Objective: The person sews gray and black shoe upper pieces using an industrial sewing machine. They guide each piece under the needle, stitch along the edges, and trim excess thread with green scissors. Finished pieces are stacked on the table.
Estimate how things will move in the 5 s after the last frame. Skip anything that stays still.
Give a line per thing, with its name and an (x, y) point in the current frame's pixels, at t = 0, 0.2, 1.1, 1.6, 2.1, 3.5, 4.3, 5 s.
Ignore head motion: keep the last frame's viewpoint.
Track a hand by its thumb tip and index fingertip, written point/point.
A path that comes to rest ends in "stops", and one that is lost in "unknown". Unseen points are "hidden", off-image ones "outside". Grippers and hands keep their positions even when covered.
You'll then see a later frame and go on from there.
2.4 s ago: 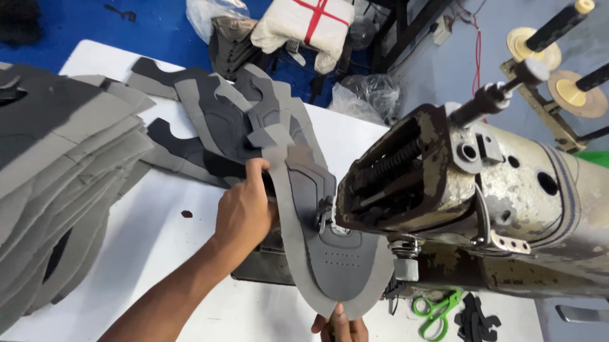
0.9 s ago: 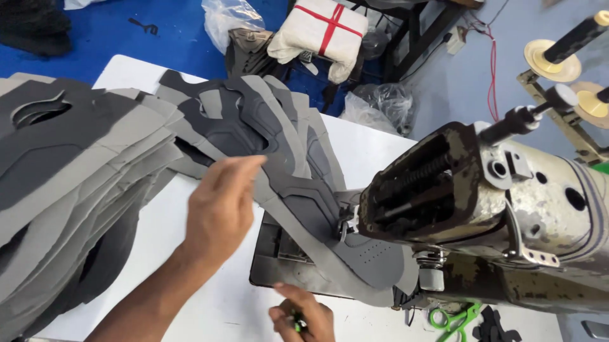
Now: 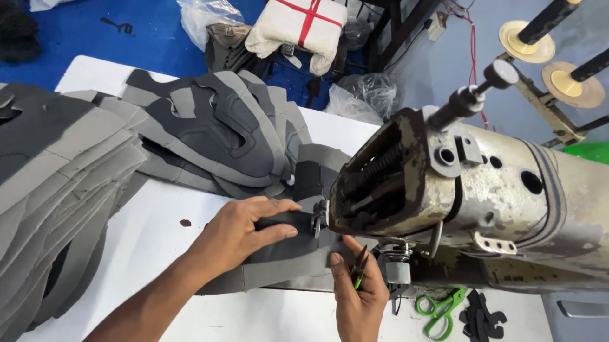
green thread snips: (360, 268) (361, 280) (383, 280) (380, 269) (359, 274) (379, 269) hidden hidden
gray and black shoe upper: (295, 233) (294, 238) (310, 224) (317, 210) (314, 217) (315, 194) (288, 190) (288, 190)
gray and black shoe upper: (38, 143) (38, 143) (38, 143) (38, 143) (38, 143) (38, 143) (38, 143) (4, 169)
left hand: (294, 235)/(296, 210) (291, 235)/(290, 216) (301, 264)/(297, 227) (307, 233)/(305, 197) (303, 246)/(298, 203) (317, 193)/(321, 172) (277, 241)/(277, 208) outside
right hand: (335, 259)/(346, 239) (343, 265)/(352, 243) (357, 275)/(369, 262) (354, 256)/(363, 242) (332, 269)/(344, 245) (362, 245)/(354, 249) (412, 212)/(414, 205) unknown

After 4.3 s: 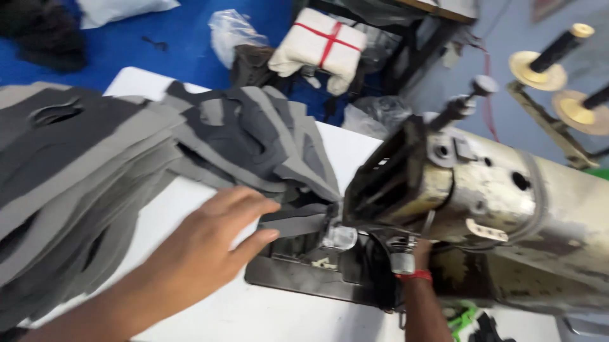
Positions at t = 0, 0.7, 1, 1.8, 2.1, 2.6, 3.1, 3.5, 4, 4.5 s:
green thread snips: hidden hidden hidden outside outside (320, 334) (316, 336) (337, 324) (341, 324) (377, 322)
gray and black shoe upper: (62, 143) (31, 169) outside (290, 309) (286, 312) (276, 308) (277, 306) (274, 307) (275, 306) (283, 308)
small black overlay strip: hidden hidden (311, 308) outside (379, 336) (278, 318) (275, 312) (276, 306) stops
left hand: (271, 237)/(272, 207) outside outside outside/(279, 316) outside/(272, 326) outside/(261, 339) outside/(263, 337) outside/(265, 317) stops

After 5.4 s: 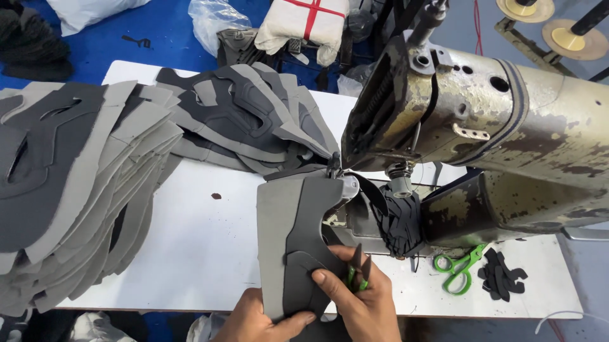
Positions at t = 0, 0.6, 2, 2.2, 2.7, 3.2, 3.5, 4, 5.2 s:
green thread snips: (359, 270) (382, 285) (340, 218) (344, 215) (354, 219) (354, 212) (353, 209) (357, 209) (424, 253)
gray and black shoe upper: (304, 256) (328, 261) (283, 208) (285, 211) (286, 225) (292, 222) (292, 220) (295, 218) (335, 217)
small black overlay strip: (312, 268) (331, 261) (295, 225) (299, 227) (316, 234) (315, 235) (315, 232) (316, 229) (323, 200)
left hand: (306, 319)/(308, 289) (327, 263)/(325, 254) (315, 191)/(320, 192) (317, 189)/(320, 191) (317, 189)/(322, 186) (320, 189)/(326, 186) (321, 187)/(325, 173) (315, 192)/(315, 176) (325, 194)/(324, 191)
right hand: (317, 275)/(324, 254) (341, 273)/(351, 259) (312, 209)/(312, 216) (318, 207)/(320, 217) (327, 214)/(324, 215) (328, 209)/(330, 220) (329, 203)/(328, 212) (331, 199)/(328, 211) (390, 252)/(398, 245)

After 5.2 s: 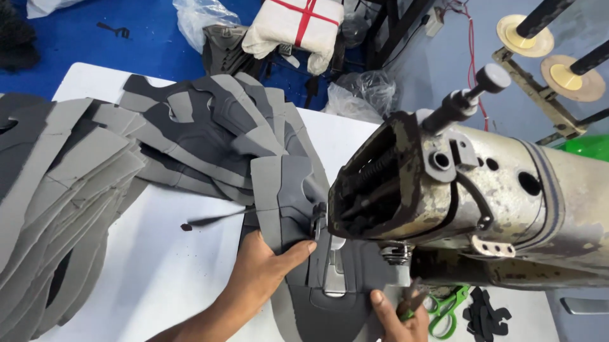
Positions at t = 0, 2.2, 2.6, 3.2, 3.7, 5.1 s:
green thread snips: (411, 302) hidden hidden hidden hidden (365, 272)
gray and black shoe upper: (252, 128) (252, 128) (252, 128) (213, 163) (183, 172) (221, 127)
gray and black shoe upper: (319, 261) (315, 238) (320, 237) (319, 234) (294, 237) (295, 243)
small black overlay strip: (306, 228) (305, 192) (302, 196) (302, 196) (302, 196) hidden
left hand: (310, 248)/(310, 242) (305, 239)/(302, 215) (262, 200)/(235, 158) (233, 217)/(224, 191) (215, 231)/(204, 206) (294, 229)/(297, 217)

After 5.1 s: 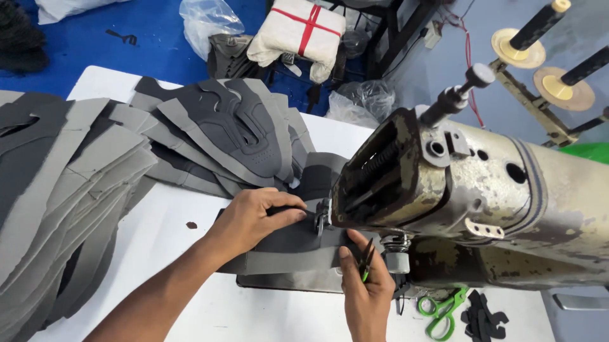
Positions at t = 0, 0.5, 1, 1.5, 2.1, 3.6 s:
green thread snips: (366, 261) (368, 261) (381, 284) (382, 272) (368, 262) (374, 250)
gray and black shoe upper: (300, 233) (295, 229) (317, 231) (320, 219) (316, 228) (312, 211)
left hand: (300, 218)/(302, 207) (300, 213)/(297, 207) (308, 279)/(302, 236) (309, 255)/(303, 219) (311, 222)/(322, 196) (312, 199)/(323, 194)
right hand: (344, 252)/(350, 233) (347, 254)/(356, 237) (352, 282)/(368, 258) (355, 261)/(369, 235) (344, 257)/(347, 239) (350, 241)/(354, 230)

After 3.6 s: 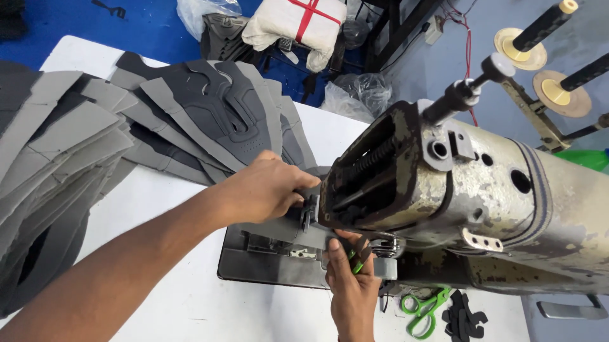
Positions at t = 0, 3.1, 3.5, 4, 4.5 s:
green thread snips: (359, 256) outside outside outside outside
gray and black shoe upper: (295, 214) (280, 172) stops
gray and black shoe upper: (27, 114) (283, 313) (272, 315) (264, 307) (262, 310)
small black overlay strip: hidden outside outside (274, 320) (272, 313)
left hand: (296, 200)/(308, 196) outside/(276, 329) outside/(262, 329) outside/(256, 341) outside
right hand: (334, 246)/(339, 234) outside/(408, 335) outside outside/(298, 315) outside/(293, 320)

